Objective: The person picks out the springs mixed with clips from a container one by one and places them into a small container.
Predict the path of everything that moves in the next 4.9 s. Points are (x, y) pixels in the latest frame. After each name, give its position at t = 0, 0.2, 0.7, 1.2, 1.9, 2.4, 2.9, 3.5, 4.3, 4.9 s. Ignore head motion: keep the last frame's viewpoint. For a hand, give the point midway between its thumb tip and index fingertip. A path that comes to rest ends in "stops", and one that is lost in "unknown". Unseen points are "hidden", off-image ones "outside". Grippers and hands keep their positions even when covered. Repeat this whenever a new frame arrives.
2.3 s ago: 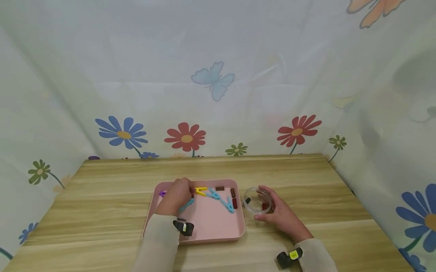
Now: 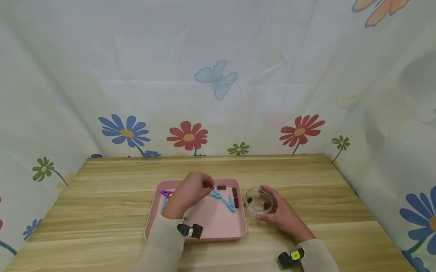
red spring: (210, 186) (214, 186) (224, 188) (233, 190) (242, 192) (247, 195) (251, 197) (255, 199) (258, 203) hidden
left hand: (209, 187) (214, 187) (222, 188) (230, 190) (239, 190) (244, 194) (248, 196) (252, 199) (255, 202) (255, 203)

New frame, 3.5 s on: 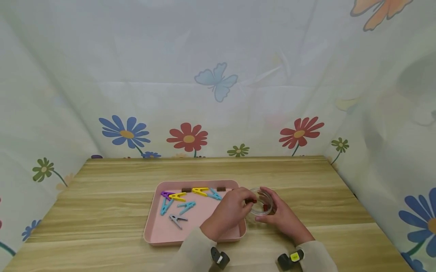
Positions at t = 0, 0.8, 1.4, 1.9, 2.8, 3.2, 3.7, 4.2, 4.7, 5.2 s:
left hand: (251, 200) (255, 204) (254, 204) (254, 204) (250, 197) (245, 192) (239, 189) (234, 187) (228, 184) (222, 184)

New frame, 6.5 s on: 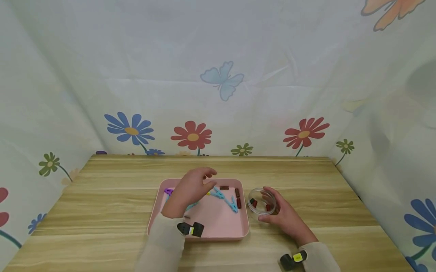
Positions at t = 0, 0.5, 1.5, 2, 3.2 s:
left hand: (213, 178) (207, 176) (202, 178) (201, 181) (196, 187)

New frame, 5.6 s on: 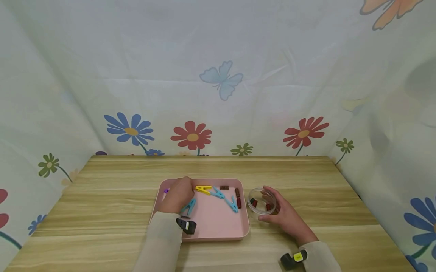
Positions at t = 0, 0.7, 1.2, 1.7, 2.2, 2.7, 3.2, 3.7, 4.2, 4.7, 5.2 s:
brown spring: hidden hidden (197, 184) (201, 184) (205, 184) (212, 185) (217, 186) (222, 186) (226, 187) (232, 189) (237, 189)
left hand: (191, 189) (193, 188) (197, 185) (201, 184) (204, 184) (210, 185) (215, 186) (220, 185) (224, 187) (230, 188) (236, 189)

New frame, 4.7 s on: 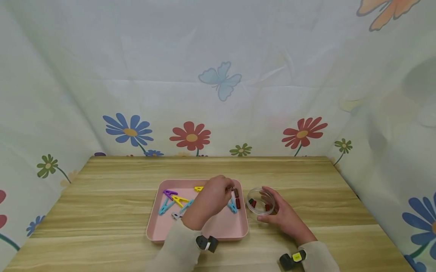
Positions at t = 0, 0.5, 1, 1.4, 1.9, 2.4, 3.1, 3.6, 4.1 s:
brown spring: (231, 189) (236, 190) (240, 191) (243, 191) (245, 192) (248, 195) (252, 200) (255, 203) hidden
left hand: (229, 188) (235, 189) (238, 190) (240, 191) (243, 191) (246, 194) (250, 200) (252, 203) (253, 205)

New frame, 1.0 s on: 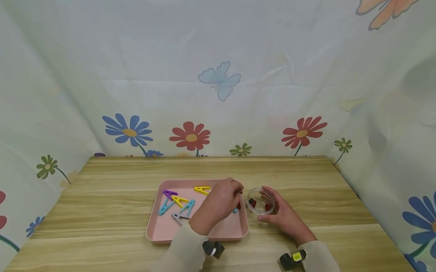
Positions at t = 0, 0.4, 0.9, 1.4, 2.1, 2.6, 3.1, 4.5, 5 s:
brown spring: (240, 191) (242, 191) (245, 192) (248, 194) (252, 200) (255, 203) hidden (265, 203) (265, 203)
left hand: (238, 190) (240, 190) (242, 191) (246, 194) (250, 200) (251, 202) (253, 205) (248, 194) (242, 192)

